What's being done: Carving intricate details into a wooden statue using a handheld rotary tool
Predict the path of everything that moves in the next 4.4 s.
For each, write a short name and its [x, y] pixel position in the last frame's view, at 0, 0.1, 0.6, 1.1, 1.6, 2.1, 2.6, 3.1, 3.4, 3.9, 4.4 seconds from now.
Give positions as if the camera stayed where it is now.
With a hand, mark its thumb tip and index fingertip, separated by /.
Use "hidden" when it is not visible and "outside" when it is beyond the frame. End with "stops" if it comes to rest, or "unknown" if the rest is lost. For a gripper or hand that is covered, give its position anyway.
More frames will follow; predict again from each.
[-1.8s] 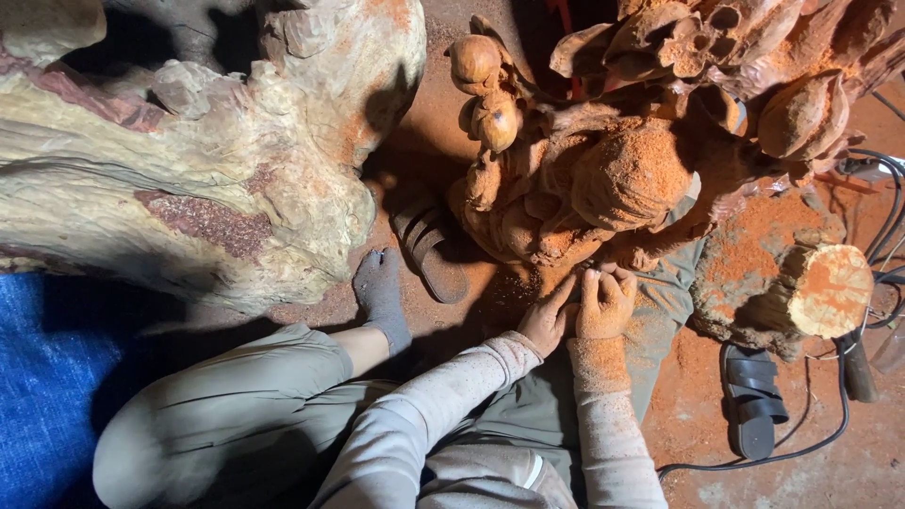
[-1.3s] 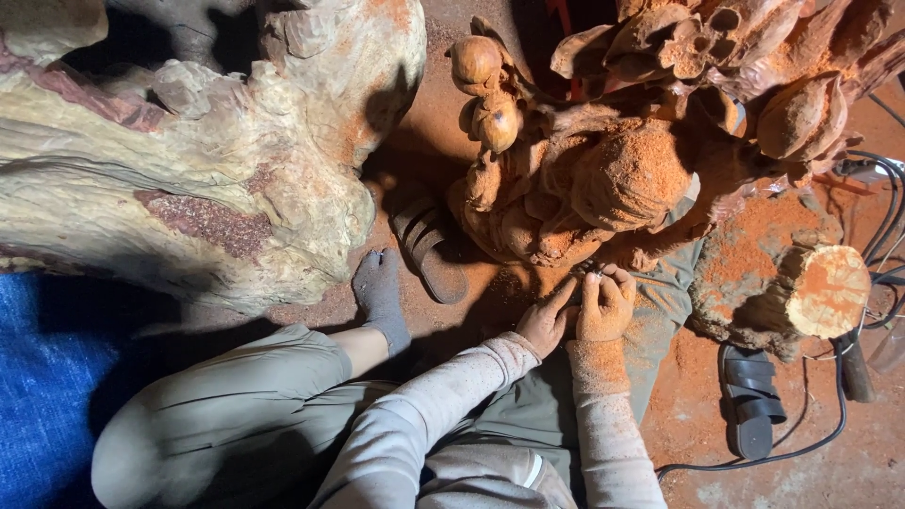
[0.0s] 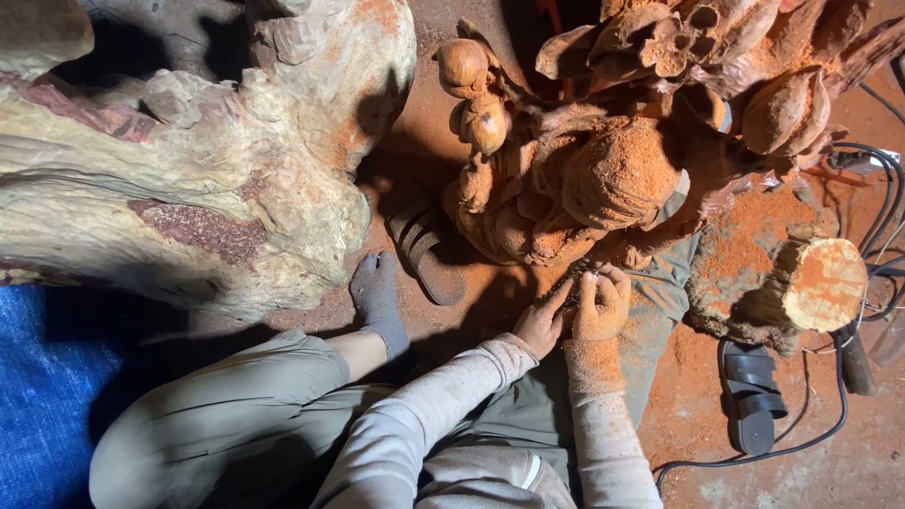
black handheld rotary carving tool: [570, 300] [568, 301] [567, 299] [573, 298] [561, 300] [565, 299] [553, 300] [540, 289] [546, 290] stops
left hand: [565, 312]/[572, 283] [567, 309]/[571, 279] [567, 309]/[568, 278] [565, 313]/[576, 282] [560, 305]/[560, 277] [560, 310]/[566, 280] [543, 308]/[554, 279] [528, 304]/[533, 276] [531, 305]/[538, 275] stops
right hand: [587, 274]/[583, 283] [583, 273]/[581, 282] [580, 271]/[579, 281] [594, 272]/[585, 283] [576, 267]/[575, 277] [581, 273]/[576, 282] [577, 271]/[574, 281] [566, 272]/[568, 271] [577, 275]/[574, 275] stops

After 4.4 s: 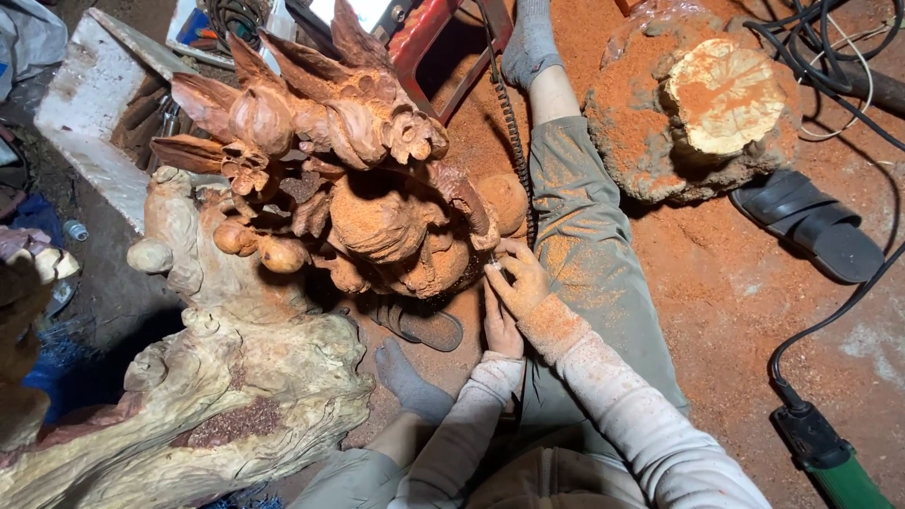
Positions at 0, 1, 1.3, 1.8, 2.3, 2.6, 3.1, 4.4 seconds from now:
black handheld rotary carving tool: [495, 287] [486, 284] [487, 280] [487, 279] [459, 256] [467, 246] stops
left hand: [504, 300]/[489, 274] [492, 295]/[479, 270] [494, 294]/[481, 268] [492, 291]/[478, 259] [466, 272]/[454, 234] [471, 266]/[458, 229] stops
right hand: [486, 267]/[493, 268] [478, 261]/[484, 264] [478, 260]/[485, 262] [485, 254]/[488, 263] [468, 221]/[457, 227] [478, 209]/[462, 219] [466, 216]/[456, 221] [474, 215]/[457, 228]

